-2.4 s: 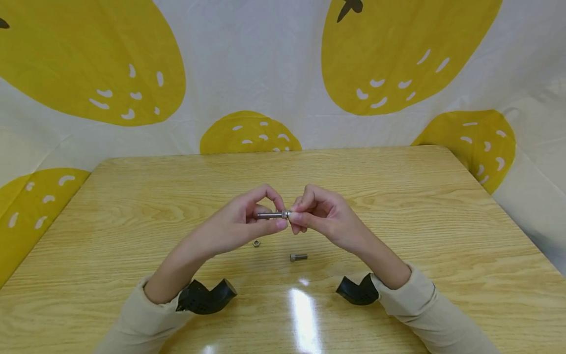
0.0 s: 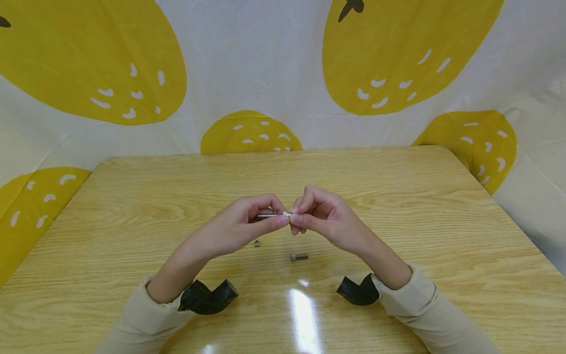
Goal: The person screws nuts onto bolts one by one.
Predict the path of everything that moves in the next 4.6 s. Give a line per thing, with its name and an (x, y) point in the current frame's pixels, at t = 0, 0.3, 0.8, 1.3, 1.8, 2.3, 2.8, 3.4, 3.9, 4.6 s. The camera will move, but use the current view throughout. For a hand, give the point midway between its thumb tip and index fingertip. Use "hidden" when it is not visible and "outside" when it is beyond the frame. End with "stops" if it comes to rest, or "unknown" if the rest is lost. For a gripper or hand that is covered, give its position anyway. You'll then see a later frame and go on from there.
long steel bolt: (275, 214) (276, 215) (286, 205) (303, 184) (329, 177) (342, 185) (344, 190) stops
steel hex nut: (286, 214) (287, 213) (295, 205) (310, 186) (334, 178) (346, 186) (348, 191) stops
left hand: (286, 224) (286, 222) (277, 216) (261, 199) (261, 199) (261, 204) stops
right hand: (297, 222) (297, 220) (305, 209) (316, 187) (339, 179) (352, 185) (354, 191) (355, 190) (346, 185) (300, 231)

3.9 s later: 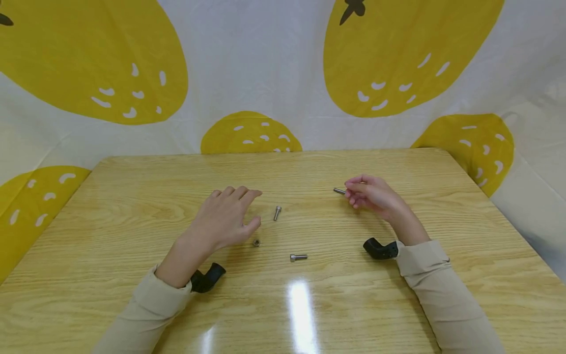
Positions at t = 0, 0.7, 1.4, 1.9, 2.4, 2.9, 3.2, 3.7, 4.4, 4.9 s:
short steel bolt: (299, 257) (299, 257) (295, 257) (294, 255) (300, 254) (305, 228) (312, 220) (312, 219) (312, 218) (301, 225)
steel hex nut: (256, 243) (256, 243) (256, 243) (256, 243) (256, 243) (256, 243) (256, 243) (258, 242) (273, 232) (284, 225)
left hand: (258, 205) (258, 204) (258, 204) (258, 205) (256, 205) (257, 213) (258, 234) (257, 247) (269, 248) (282, 229)
right hand: (346, 186) (301, 231) (289, 263) (290, 261) (292, 251) (306, 230) (316, 223) (316, 220) (317, 220) (306, 225)

